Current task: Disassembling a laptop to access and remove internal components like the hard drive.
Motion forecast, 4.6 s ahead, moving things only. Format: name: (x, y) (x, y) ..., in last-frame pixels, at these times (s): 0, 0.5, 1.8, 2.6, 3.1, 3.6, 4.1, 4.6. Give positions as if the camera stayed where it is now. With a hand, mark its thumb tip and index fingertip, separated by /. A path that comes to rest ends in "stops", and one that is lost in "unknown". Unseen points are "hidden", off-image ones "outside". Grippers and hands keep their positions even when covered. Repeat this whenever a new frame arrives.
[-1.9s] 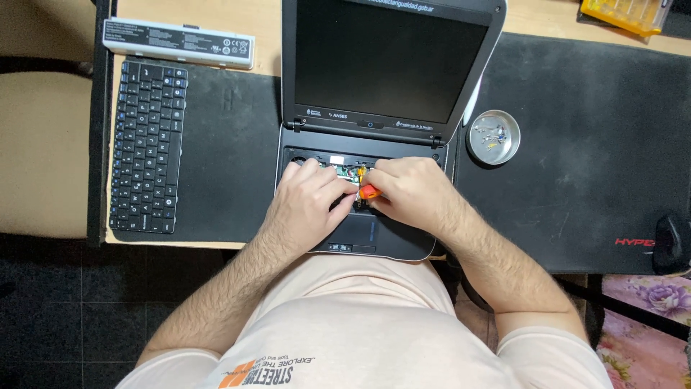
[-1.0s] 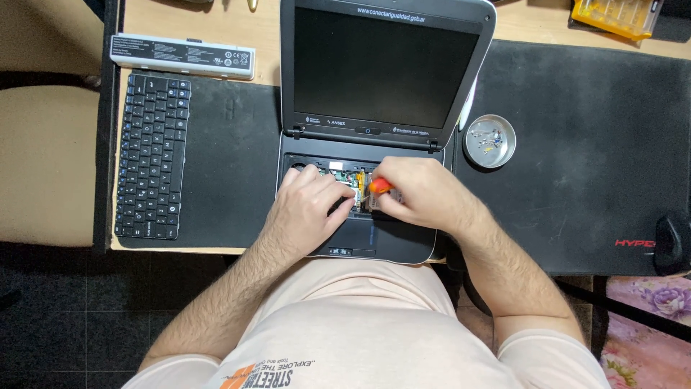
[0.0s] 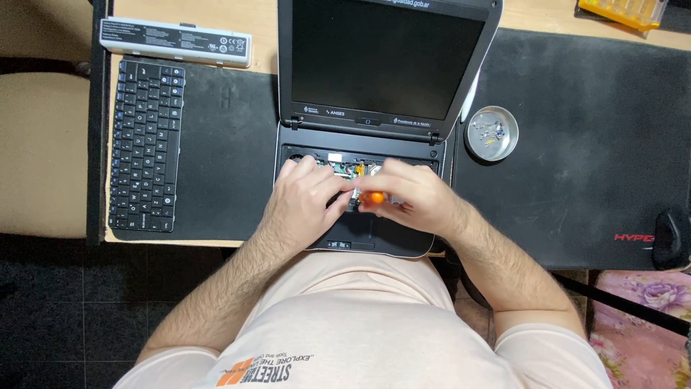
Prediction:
orange-handled screwdriver: (375, 198) hidden (377, 196) (374, 181) (392, 170) (383, 168) (381, 169) (406, 153)
right hand: (367, 206)/(355, 188) (378, 195)/(361, 204) (374, 204)/(366, 184) (364, 194)/(357, 179) (398, 159)/(383, 156) (379, 166)/(372, 160) (376, 168)/(371, 159) (392, 172)/(396, 143)

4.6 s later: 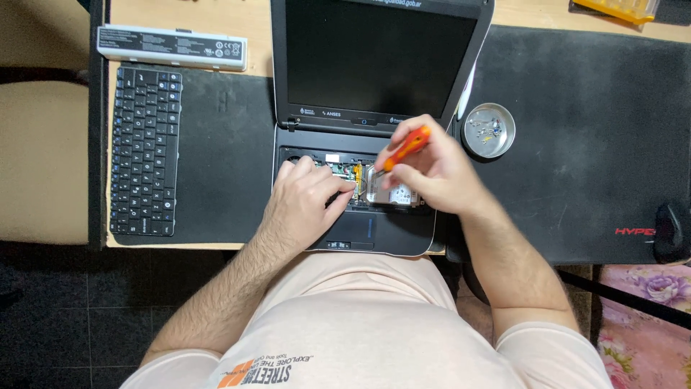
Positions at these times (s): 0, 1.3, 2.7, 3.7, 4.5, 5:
orange-handled screwdriver: (403, 151) (506, 102) (467, 125) (468, 130) (435, 155) (397, 168)
small wireless card: hidden (350, 188) hidden hidden (241, 164) (241, 164)
left hand: (351, 192)/(348, 191) (355, 198)/(353, 180) (362, 198)/(358, 178) (256, 170)/(255, 153) (342, 197)/(339, 187) (347, 190)/(348, 174)
right hand: (389, 170)/(393, 141) (485, 110)/(491, 106) (450, 128)/(458, 127) (444, 137)/(448, 131) (409, 155)/(407, 159) (381, 173)/(384, 168)

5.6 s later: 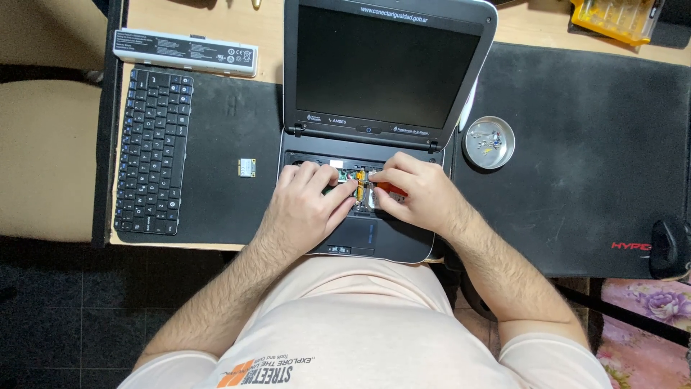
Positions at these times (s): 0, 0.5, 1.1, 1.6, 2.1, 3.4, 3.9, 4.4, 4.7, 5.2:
orange-handled screwdriver: (389, 187) (383, 188) (388, 185) hidden hidden (411, 168) (438, 200) (440, 201) (440, 203) (449, 203)
left hand: (352, 197)/(353, 186) (352, 197)/(352, 185) (353, 199)/(354, 185) (355, 200)/(355, 185) (355, 200)/(355, 185) (355, 200)/(355, 184) (354, 201)/(354, 180) (355, 203)/(354, 180) (360, 209)/(355, 180) (361, 214)/(353, 180)
right hand: (376, 188)/(373, 180) (375, 188)/(377, 183) (377, 178)/(377, 174) (380, 174)/(378, 170) (379, 177)/(376, 174) (403, 167)/(400, 159) (420, 198)/(432, 199) (426, 195)/(429, 202) (427, 193)/(428, 202) (435, 186)/(438, 198)

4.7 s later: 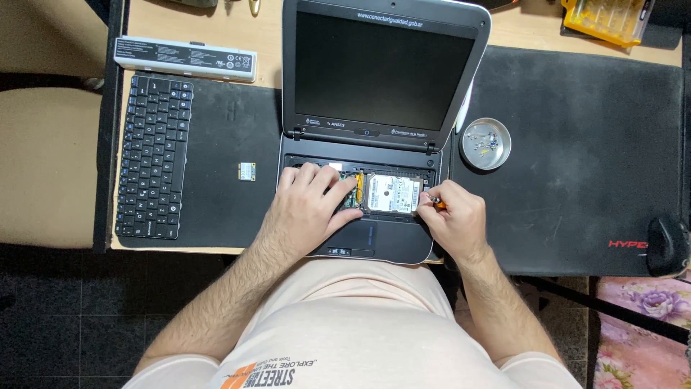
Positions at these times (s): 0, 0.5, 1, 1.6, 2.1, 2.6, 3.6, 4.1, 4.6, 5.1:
orange-handled screwdriver: (439, 204) (448, 203) (444, 195) (446, 195) (445, 196) (450, 192) (454, 182) (406, 146) (377, 150) (375, 153)
left hand: (360, 211)/(354, 182) (361, 215)/(353, 182) (396, 226)/(407, 186) (410, 219)/(417, 175) (415, 214)/(419, 179) (421, 216)/(427, 178) (434, 216)/(430, 167) (439, 219)/(426, 182) (441, 212)/(420, 194) (434, 213)/(418, 197)
right hand: (426, 194)/(428, 203) (434, 187)/(437, 198) (421, 187)/(416, 172) (424, 187)/(420, 173) (426, 189)/(429, 182) (436, 190)/(437, 185) (453, 178)/(447, 179) (395, 155)/(401, 126) (370, 156)/(364, 135) (370, 159)/(367, 135)

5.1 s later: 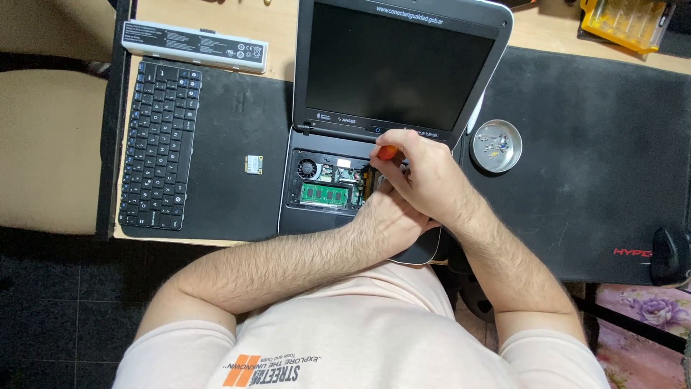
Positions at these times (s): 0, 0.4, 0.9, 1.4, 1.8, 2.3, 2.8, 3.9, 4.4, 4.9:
right hand: (380, 160)/(379, 136) (377, 159)/(377, 141) (387, 159)/(381, 128) (400, 143)/(376, 135) (399, 143)/(374, 133) (388, 161)/(386, 135) (385, 166)/(383, 144) (382, 165)/(383, 140) (391, 148)/(375, 138) (393, 151)/(375, 128)

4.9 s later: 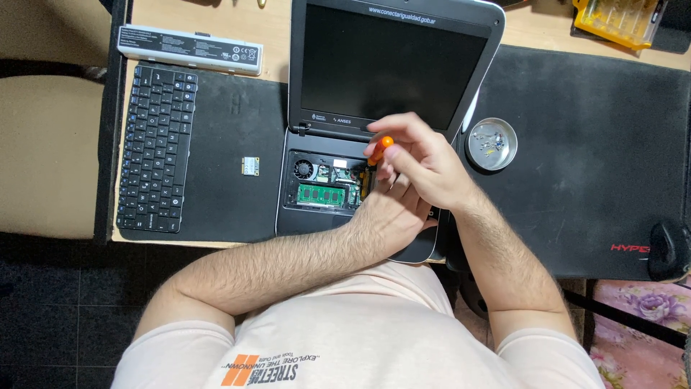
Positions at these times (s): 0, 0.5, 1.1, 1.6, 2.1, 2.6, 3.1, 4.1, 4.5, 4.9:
orange-handled screwdriver: (380, 150) (383, 156) (375, 153) (386, 145) (527, 113) (528, 116) (556, 106) (482, 146) (487, 138) (448, 156)
laptop hard drive: hidden hidden hidden hidden (399, 192) (407, 198) (417, 201) (425, 192) (420, 182) (377, 195)
left hand: (442, 220)/(425, 196) (443, 219)/(426, 198) (444, 222)/(425, 200) (441, 221)/(427, 190) (436, 225)/(449, 175) (439, 230)/(464, 195) (452, 227)/(476, 214) (451, 218)/(458, 164) (413, 211)/(414, 158) (381, 215)/(380, 174)
right hand: (389, 150)/(371, 127) (378, 164)/(378, 139) (385, 152)/(366, 134) (390, 149)/(378, 124) (556, 100)/(544, 98) (506, 119)/(508, 120) (534, 108)/(534, 114) (441, 191)/(465, 163) (432, 185)/(464, 149) (397, 203)/(426, 168)

